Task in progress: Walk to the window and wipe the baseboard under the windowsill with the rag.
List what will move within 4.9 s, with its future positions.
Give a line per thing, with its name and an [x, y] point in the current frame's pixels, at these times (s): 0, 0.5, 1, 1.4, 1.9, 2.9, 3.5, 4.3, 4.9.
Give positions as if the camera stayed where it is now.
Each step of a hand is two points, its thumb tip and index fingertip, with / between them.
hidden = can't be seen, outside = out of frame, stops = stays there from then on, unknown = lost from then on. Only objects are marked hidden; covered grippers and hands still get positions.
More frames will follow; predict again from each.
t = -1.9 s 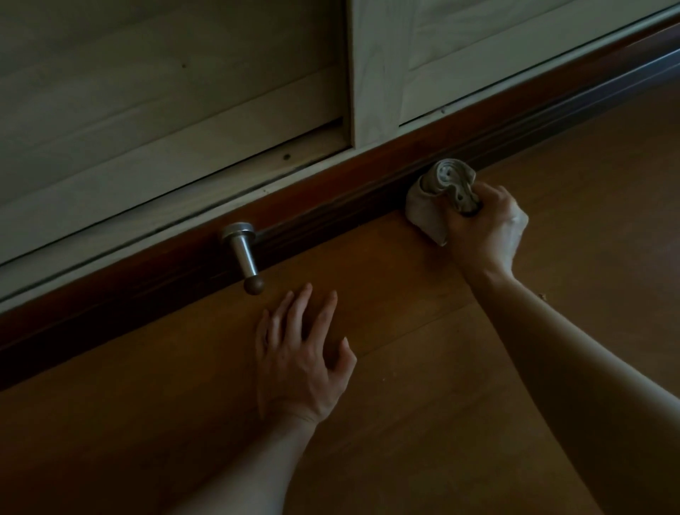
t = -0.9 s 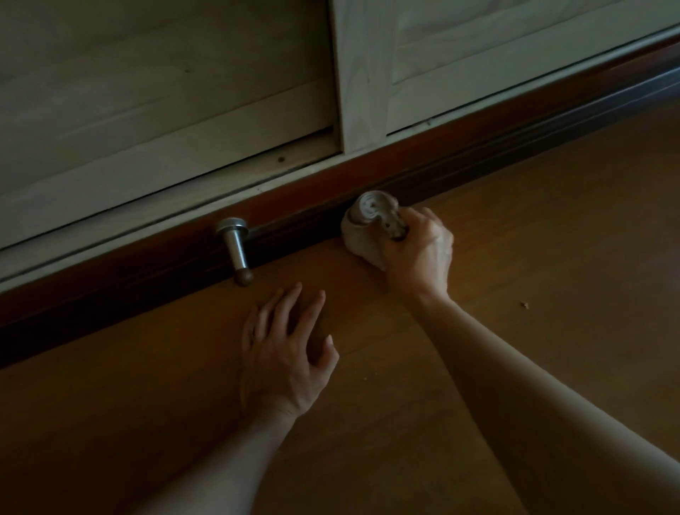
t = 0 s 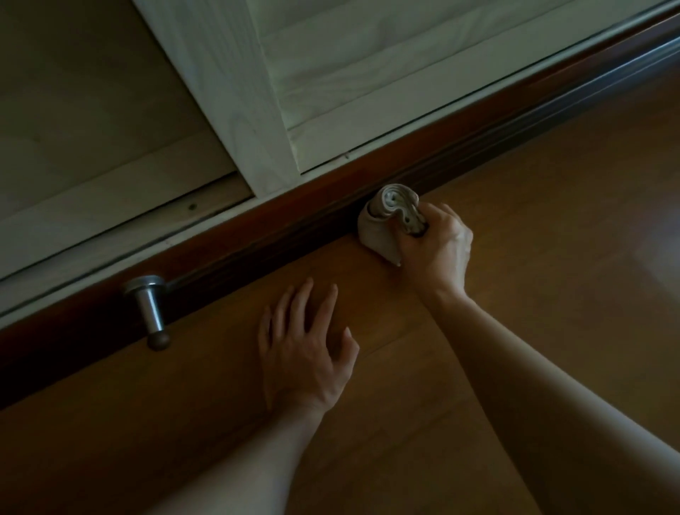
rolled gray rag: [389, 219] [401, 213] [390, 216] [382, 222] [414, 206] [429, 198] [453, 186] [401, 212] [459, 184]
left hand: [345, 330]/[328, 291] [349, 328]/[334, 288] [345, 330]/[334, 288] [354, 331]/[340, 292] [397, 316]/[358, 275] [405, 308]/[371, 267] [408, 306]/[372, 266] [403, 307]/[368, 269] [414, 303]/[371, 269]
right hand: [398, 220]/[403, 217] [412, 214]/[416, 204] [392, 210]/[401, 213] [390, 224]/[401, 225] [423, 203]/[430, 204] [442, 197]/[447, 193] [461, 185]/[470, 185] [415, 209]/[420, 209] [471, 180]/[478, 181]

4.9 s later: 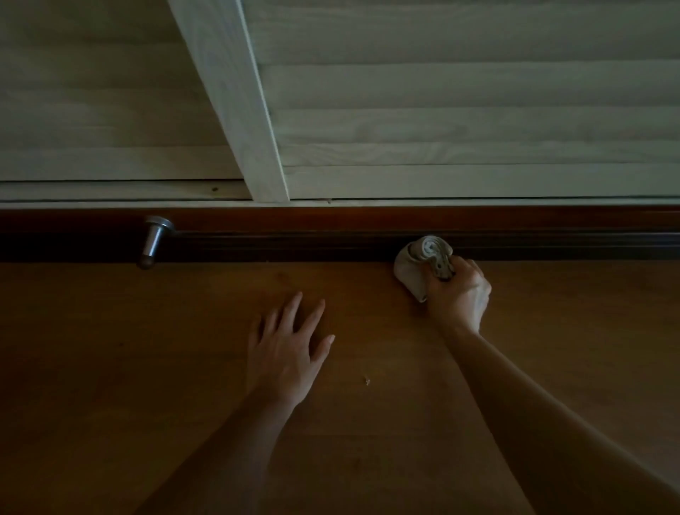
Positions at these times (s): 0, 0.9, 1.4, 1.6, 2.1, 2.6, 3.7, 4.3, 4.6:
rolled gray rag: [422, 264] [429, 263] [434, 262] [482, 264] [456, 263] [521, 263] [430, 263] [501, 263] [502, 264]
left hand: [333, 335]/[320, 296] [390, 337]/[375, 297] [398, 339]/[385, 298] [406, 339]/[390, 297] [409, 339]/[394, 296] [412, 338]/[400, 294] [405, 335]/[396, 295] [452, 326]/[446, 285] [487, 333]/[470, 290]
right hand: [430, 265]/[439, 270] [439, 266]/[447, 268] [445, 266]/[452, 266] [493, 266]/[500, 270] [465, 265]/[473, 269] [532, 265]/[540, 266] [436, 264]/[446, 268] [509, 265]/[520, 271] [512, 261]/[519, 269]

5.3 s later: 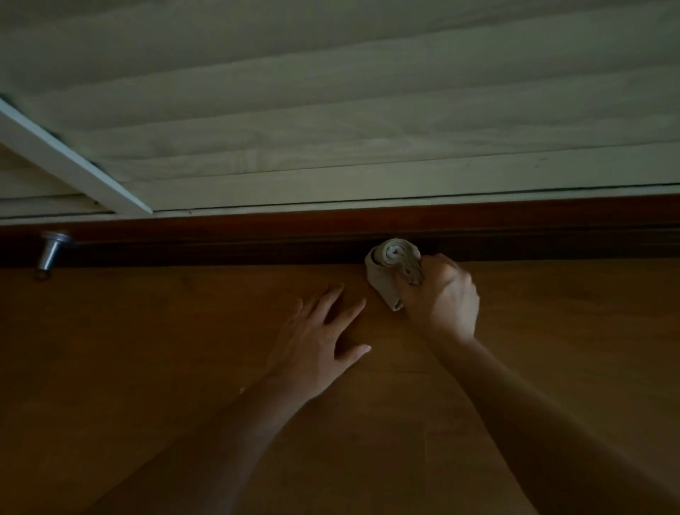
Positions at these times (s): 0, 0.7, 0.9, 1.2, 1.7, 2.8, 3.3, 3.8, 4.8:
rolled gray rag: [392, 270] [413, 270] [417, 270] [426, 269] [503, 270] [504, 269] [415, 270] [511, 269] [533, 266]
left hand: [368, 345]/[360, 295] [383, 345]/[370, 303] [395, 344]/[379, 302] [401, 346]/[384, 299] [403, 348]/[385, 300] [397, 351]/[383, 302] [397, 351]/[380, 308] [416, 348]/[396, 306] [480, 357]/[461, 308]
right hand: [399, 273]/[418, 285] [420, 270]/[436, 276] [422, 267]/[438, 274] [434, 270]/[448, 273] [513, 271]/[529, 270] [519, 270]/[526, 273] [416, 271]/[427, 270] [523, 271]/[537, 269] [543, 276]/[556, 270]

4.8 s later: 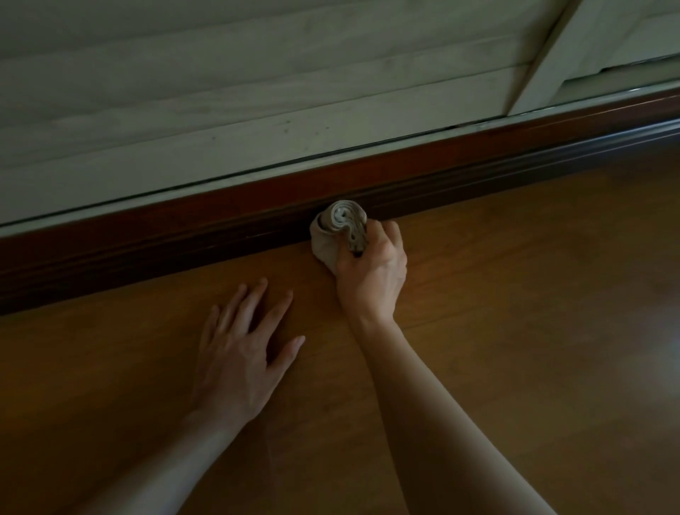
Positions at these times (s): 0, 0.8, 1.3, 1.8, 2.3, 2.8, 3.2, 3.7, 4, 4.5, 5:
rolled gray rag: [338, 233] [363, 227] [381, 224] [403, 218] [405, 217] [444, 208] [485, 198] [474, 201] [419, 214] [501, 193] [507, 193]
left hand: [300, 336]/[287, 291] [301, 335]/[289, 289] [301, 334]/[289, 288] [301, 335]/[290, 286] [301, 335]/[291, 287] [317, 325]/[305, 283] [359, 317]/[353, 278] [356, 316]/[353, 280] [356, 313]/[351, 280] [357, 315]/[352, 280] [397, 312]/[394, 274]
right hand: [348, 240]/[359, 232] [373, 230]/[383, 226] [393, 228]/[403, 217] [412, 221]/[421, 216] [415, 216]/[423, 214] [454, 210]/[463, 206] [495, 197]/[505, 197] [483, 199]/[490, 200] [428, 217]/[435, 218] [515, 193]/[521, 191] [519, 192]/[520, 191]

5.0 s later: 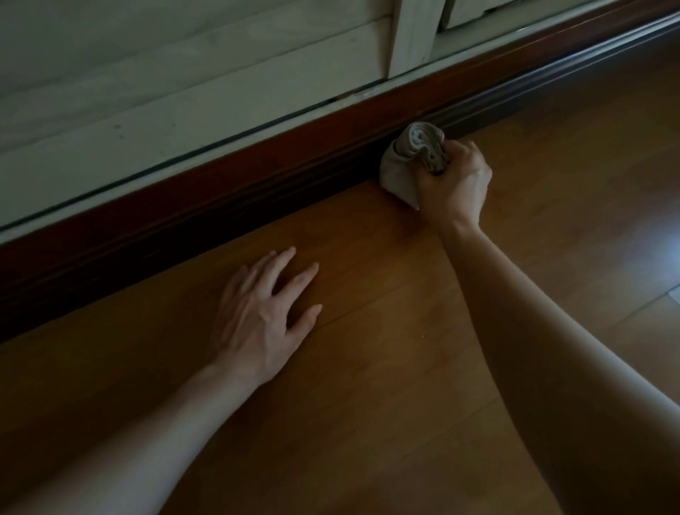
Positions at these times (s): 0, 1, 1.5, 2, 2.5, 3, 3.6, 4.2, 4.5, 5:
rolled gray rag: [412, 160] [438, 152] [423, 155] [482, 131] [508, 120] [445, 144] [457, 144] [482, 128] [503, 119] [514, 115]
left hand: [315, 307]/[312, 266] [390, 259]/[403, 225] [386, 259]/[400, 229] [389, 254]/[400, 226] [387, 256]/[399, 228] [385, 259]/[398, 228] [385, 259]/[398, 228] [469, 233]/[461, 196] stops
right hand: [422, 159]/[425, 157] [448, 151]/[452, 147] [430, 154]/[437, 154] [492, 128]/[495, 125] [518, 115]/[519, 117] [452, 142]/[454, 141] [468, 139]/[472, 135] [496, 122]/[500, 123] [514, 114]/[516, 121] [523, 114]/[536, 116]

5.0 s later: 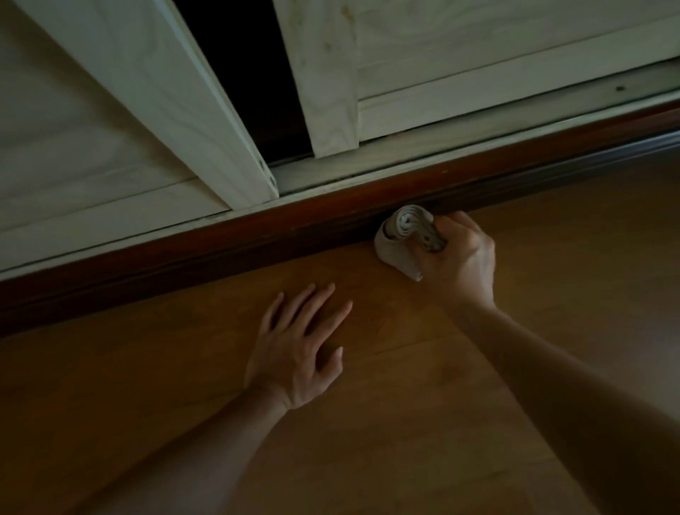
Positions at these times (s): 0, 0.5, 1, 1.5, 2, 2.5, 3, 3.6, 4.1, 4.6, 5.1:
rolled gray rag: [406, 239] [392, 242] [391, 242] [409, 237] [412, 238] [471, 223] [427, 235] [487, 219] [474, 222] [390, 245] [375, 249]
left hand: [338, 348]/[345, 302] [347, 354]/[354, 302] [370, 344]/[366, 291] [387, 355]/[375, 290] [394, 353]/[374, 290] [392, 352]/[376, 288] [399, 348]/[381, 284] [399, 349]/[383, 284] [398, 348]/[382, 283] [398, 347]/[377, 286] [393, 349]/[374, 290]
right hand: [414, 239]/[428, 245] [399, 242]/[416, 246] [402, 242]/[418, 248] [420, 236]/[434, 235] [419, 235]/[436, 238] [484, 222]/[494, 226] [436, 232]/[450, 234] [499, 218]/[511, 222] [488, 222]/[501, 227] [399, 241]/[413, 245] [383, 243]/[398, 246]

